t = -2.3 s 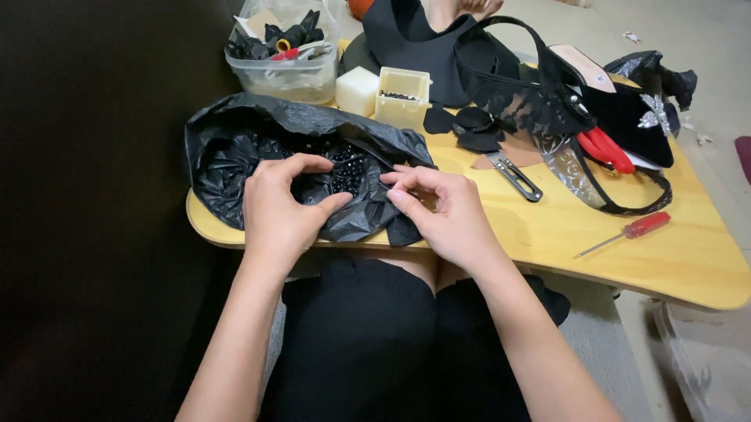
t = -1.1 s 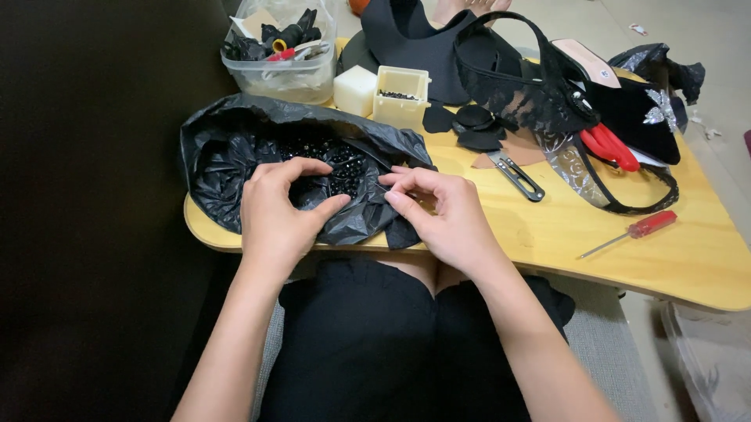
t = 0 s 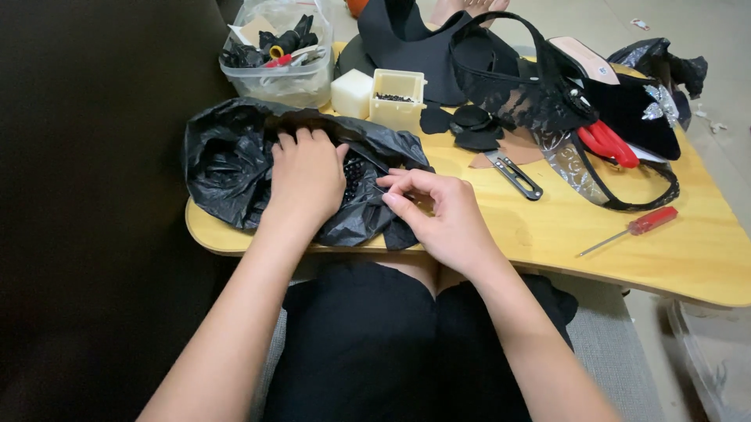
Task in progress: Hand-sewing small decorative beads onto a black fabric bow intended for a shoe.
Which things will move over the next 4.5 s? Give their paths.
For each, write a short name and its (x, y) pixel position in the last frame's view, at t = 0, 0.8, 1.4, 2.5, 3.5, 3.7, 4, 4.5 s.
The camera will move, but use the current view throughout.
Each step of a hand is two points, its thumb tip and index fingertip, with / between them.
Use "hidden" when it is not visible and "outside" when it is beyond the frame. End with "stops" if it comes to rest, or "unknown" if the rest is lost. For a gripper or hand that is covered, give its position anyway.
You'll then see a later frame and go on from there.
left hand: (342, 145)/(314, 145) (342, 126)/(330, 151) (354, 123)/(336, 150) (365, 127)/(341, 159) (362, 126)/(339, 157) (362, 123)/(340, 155) (362, 126)/(339, 156) (369, 131)/(345, 155)

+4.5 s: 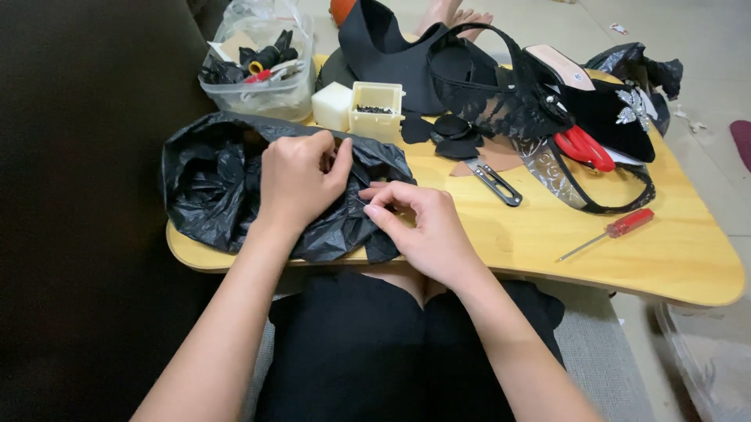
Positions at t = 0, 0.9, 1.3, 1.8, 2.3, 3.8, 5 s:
black plastic bag of beads: (286, 185) (283, 186) (281, 187) (285, 187) (287, 187) (288, 188) (262, 185)
left hand: (349, 142)/(326, 167) (349, 155)/(335, 170) (340, 114)/(322, 160) (312, 99)/(321, 152) (313, 114)/(299, 141) (297, 139)/(308, 141) (229, 188)/(242, 107)
right hand: (371, 208)/(367, 215) (371, 205)/(369, 211) (371, 206)/(369, 213) (372, 206)/(370, 213) (373, 207)/(371, 212) (371, 206)/(371, 213) (325, 175)/(326, 176)

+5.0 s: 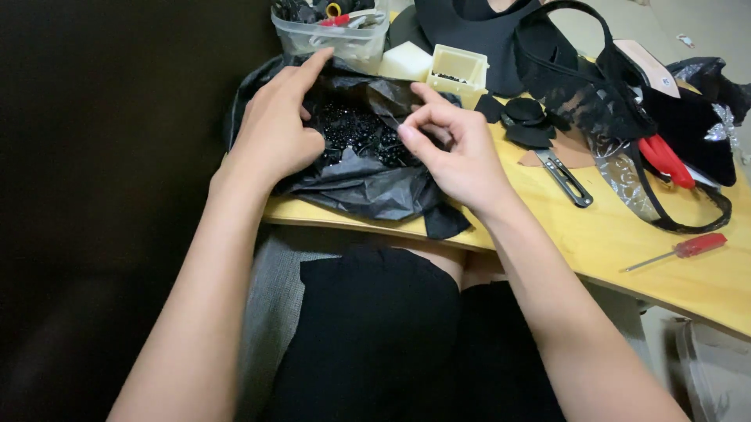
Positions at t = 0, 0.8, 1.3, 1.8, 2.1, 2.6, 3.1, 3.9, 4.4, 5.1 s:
black plastic bag of beads: (340, 138) (346, 144) (351, 143) (356, 144) (351, 144) (344, 148) stops
sewing needle with thread: (397, 122) (414, 129) (422, 139) (410, 141) (404, 108) hidden hidden (433, 124) (434, 120) (440, 131)
left hand: (299, 137)/(328, 52) (366, 154)/(398, 140) (369, 159)/(390, 162) (330, 114)/(346, 89) (305, 105)/(329, 43) (342, 118)/(352, 107) (370, 139)/(366, 145) (419, 112)/(411, 95) (422, 112)/(419, 99) (430, 126)/(425, 103)
right hand: (405, 139)/(405, 141) (416, 136)/(416, 139) (428, 147)/(427, 149) (424, 152)/(421, 152) (414, 121)/(413, 126) (410, 133)/(405, 135) (411, 138)/(407, 142) (440, 138)/(430, 125) (444, 139)/(432, 126) (446, 146)/(438, 137)

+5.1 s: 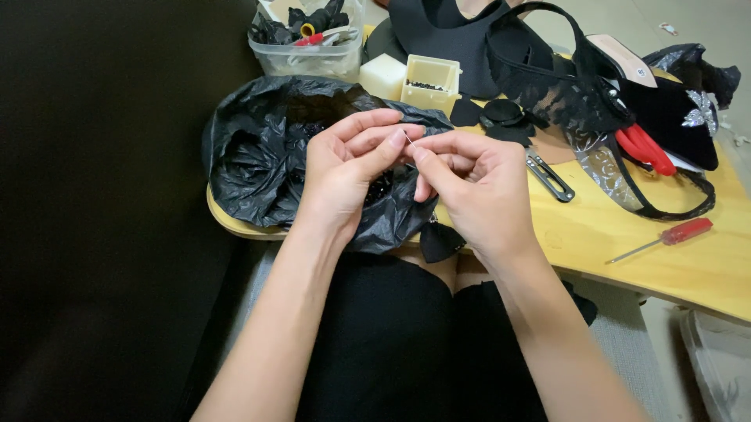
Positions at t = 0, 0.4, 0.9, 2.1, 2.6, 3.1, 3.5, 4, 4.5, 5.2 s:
sewing needle with thread: (408, 138) (429, 135) (422, 157) (415, 163) (414, 163) hidden hidden hidden hidden (426, 154)
left hand: (400, 135)/(395, 112) (331, 143)/(336, 124) (350, 152)/(354, 149) (409, 135)/(418, 140) (409, 137)/(418, 141) (380, 123)/(375, 114) (342, 149)/(349, 142) (345, 149)/(345, 156) (398, 122)/(384, 116) (416, 138)/(411, 135)
right hand: (415, 152)/(407, 145) (432, 146)/(424, 137) (426, 163)/(425, 161) (420, 170)/(416, 169) (420, 170)/(416, 169) (434, 159)/(429, 146) (429, 164)/(425, 159) stops

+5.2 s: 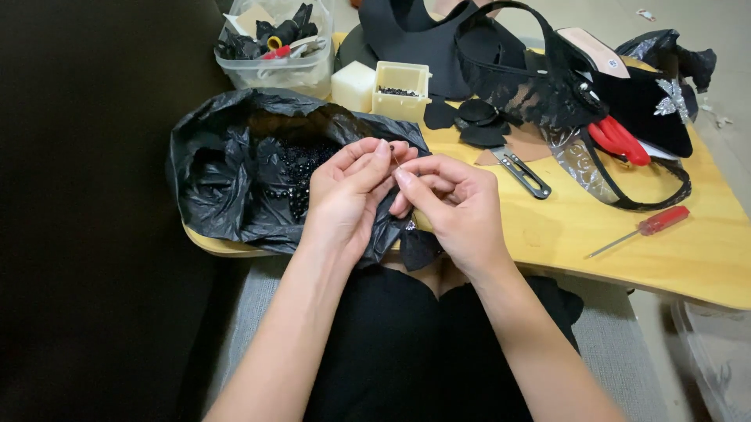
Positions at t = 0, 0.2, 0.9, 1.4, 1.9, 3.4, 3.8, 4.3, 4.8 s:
black fabric bow with rhinestone: (417, 241) (417, 241) (417, 241) (417, 241) (417, 241) hidden (460, 216) (467, 222) (476, 221)
left hand: (384, 144)/(381, 142) (386, 145)/(381, 140) (383, 147)/(375, 139) (384, 150)/(376, 139) (412, 173)/(398, 148) (451, 198)/(453, 175) (478, 218)/(491, 205) (471, 190)/(466, 190) (494, 188)/(492, 183)
right hand: (397, 175)/(395, 171) (400, 174)/(396, 171) (398, 175)/(396, 173) (400, 176)/(396, 173) (416, 159)/(424, 143) (468, 195)/(467, 220) (494, 193)/(487, 204) (501, 178)/(498, 175) (506, 181)/(511, 176)

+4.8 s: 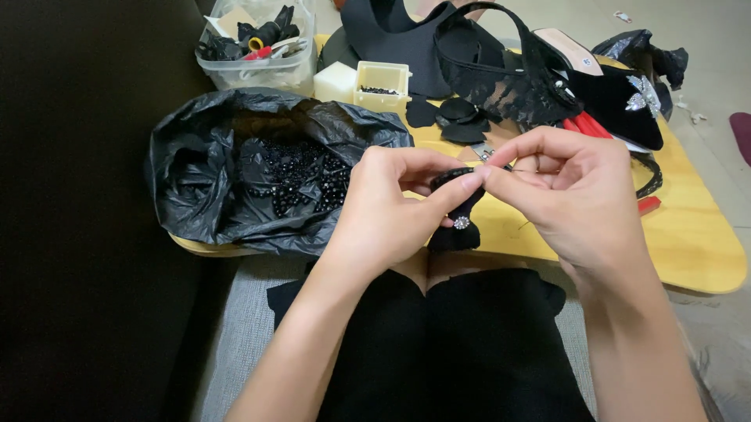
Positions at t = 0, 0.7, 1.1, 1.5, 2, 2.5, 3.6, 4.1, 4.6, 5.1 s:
black fabric bow with rhinestone: (458, 216) (457, 213) (381, 188) (382, 189) (406, 186) (412, 188) hidden (420, 211) (401, 221) (390, 205)
left hand: (474, 182)/(472, 178) (466, 174)/(468, 159) (377, 151)/(376, 137) (373, 155)/(369, 135) (402, 151)/(403, 132) (409, 155)/(413, 137) (434, 176)/(442, 163) (429, 185)/(441, 163) (416, 194)/(423, 184) (417, 180)/(424, 186)
right hand: (486, 176)/(491, 171) (489, 170)/(493, 163) (521, 168)/(513, 174) (550, 122)/(531, 128) (439, 174)/(425, 172) (445, 174)/(431, 173) (457, 162)/(471, 153) (456, 154)/(446, 146) (597, 104)/(573, 120) (519, 148)/(513, 143)

